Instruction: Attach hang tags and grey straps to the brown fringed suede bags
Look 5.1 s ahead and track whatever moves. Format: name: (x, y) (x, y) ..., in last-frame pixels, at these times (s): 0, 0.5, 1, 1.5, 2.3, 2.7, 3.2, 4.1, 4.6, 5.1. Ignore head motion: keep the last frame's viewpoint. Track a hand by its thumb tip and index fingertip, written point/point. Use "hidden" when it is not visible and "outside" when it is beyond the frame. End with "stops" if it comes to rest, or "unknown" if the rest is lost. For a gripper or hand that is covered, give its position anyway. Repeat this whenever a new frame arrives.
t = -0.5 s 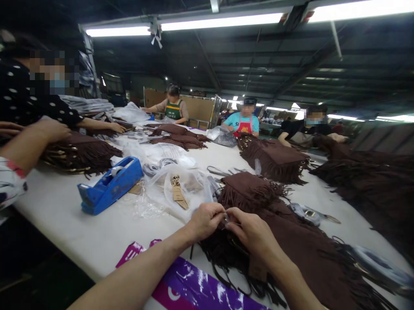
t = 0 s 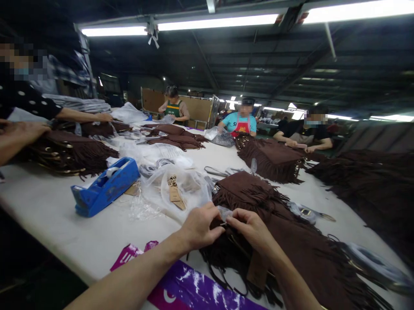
brown fringed suede bag: (294, 254) (297, 254) (290, 255) (290, 254) (291, 253) (290, 250) (289, 252) (270, 233) (265, 236) (265, 236)
kraft paper hang tag: (257, 270) (258, 275) hidden hidden hidden (220, 254) (217, 226) (177, 269) stops
left hand: (221, 227)/(220, 222) (216, 227)/(217, 231) (212, 214)/(210, 215) (221, 225)/(220, 219) (221, 224)/(217, 228) (215, 210)/(212, 216) (217, 216)/(222, 214) (153, 205)/(156, 211) (124, 206)/(131, 204) (136, 230)/(143, 210)
right hand: (227, 218)/(231, 227) (226, 222)/(231, 231) (221, 222)/(217, 224) (221, 218)/(221, 225) (225, 219)/(224, 224) (233, 251)/(234, 246) (224, 229)/(222, 236) (220, 230)/(221, 236) (184, 235)/(186, 240) (135, 196)/(132, 201)

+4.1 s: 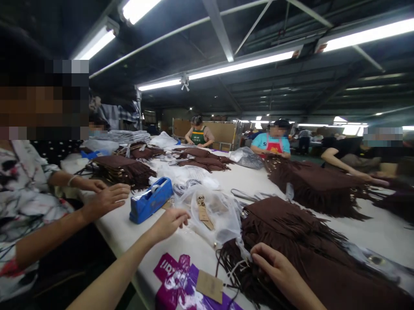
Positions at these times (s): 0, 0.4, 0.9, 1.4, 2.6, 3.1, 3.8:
left hand: (187, 218)/(189, 224) (163, 216)/(169, 215) (172, 240)/(177, 222) (181, 248)/(182, 223) (178, 247)/(180, 226) (175, 247)/(181, 227) outside
right hand: (250, 254)/(251, 262) (214, 251)/(216, 257) (171, 209)/(169, 214) (163, 213)/(162, 218) (168, 194)/(173, 198) (212, 198)/(218, 204) unknown

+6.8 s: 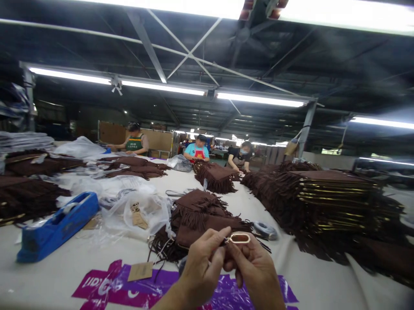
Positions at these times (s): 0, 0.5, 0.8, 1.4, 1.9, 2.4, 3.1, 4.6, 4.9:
brown fringed suede bag: (204, 231) (204, 231) (204, 231) (217, 233) (217, 232) (211, 227) (217, 230) (212, 224) (213, 224)
coiled grey strap: (188, 267) (213, 280) (214, 273) (210, 304) (210, 282) (203, 268) (204, 278) (204, 257) (201, 259)
left hand: (224, 246)/(233, 230) (244, 234)/(236, 241) (242, 225)/(238, 229) (201, 225)/(200, 228) (197, 220)/(198, 225) (193, 222)/(195, 220) (188, 235)/(192, 232) (195, 227)/(194, 224) (192, 228)/(194, 225)

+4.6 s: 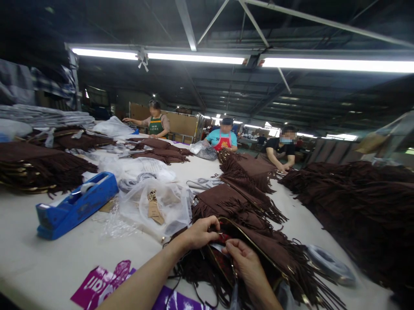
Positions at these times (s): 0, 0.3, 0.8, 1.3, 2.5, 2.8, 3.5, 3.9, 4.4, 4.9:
brown fringed suede bag: (252, 250) (253, 250) (252, 245) (253, 255) (251, 253) (251, 254) (251, 254) (250, 256) (249, 262) (254, 267)
coiled grey strap: (234, 294) (230, 295) (227, 269) (229, 298) (223, 300) (223, 301) (224, 304) outside outside outside
left hand: (221, 238)/(219, 234) (217, 239)/(220, 235) (216, 236)/(222, 239) (220, 226)/(220, 231) (223, 243)/(225, 251) (223, 243)/(224, 250) (223, 242)/(223, 250) (222, 244)/(225, 251) (227, 245)/(229, 250) (217, 246)/(225, 252)
right hand: (226, 242)/(225, 246) (220, 237)/(219, 242) (220, 237)/(218, 244) (225, 240)/(227, 247) (231, 244)/(231, 233) (231, 243)/(232, 233) (232, 243)/(235, 226) (231, 245)/(236, 231) (237, 262)/(234, 246) outside

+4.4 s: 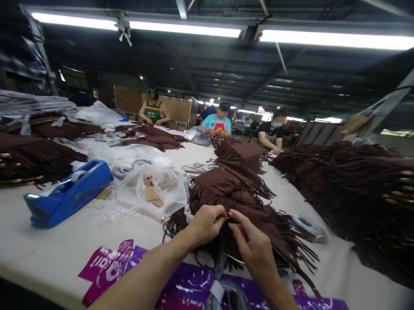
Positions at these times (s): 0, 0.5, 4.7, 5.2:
brown fringed suede bag: (243, 231) (247, 232) (237, 262) (218, 244)
coiled grey strap: (226, 296) (240, 307) hidden hidden
left hand: (222, 219)/(224, 223) (213, 221)/(221, 225) unknown
right hand: (232, 232)/(229, 220) outside/(240, 305) (252, 228)/(247, 219) (252, 243)/(247, 225)

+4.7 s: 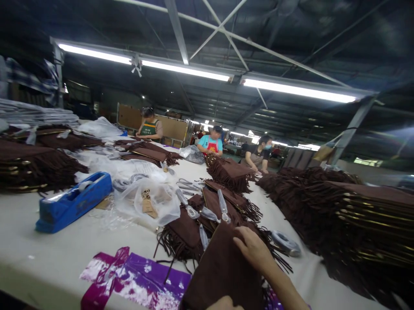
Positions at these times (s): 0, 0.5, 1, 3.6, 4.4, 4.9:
brown fringed suede bag: (223, 271) (207, 253) (204, 259) hidden hidden hidden
right hand: (236, 238)/(233, 231) (236, 254)/(233, 237) (236, 247)/(230, 235) (197, 229)/(176, 244) (279, 304)/(271, 290) outside

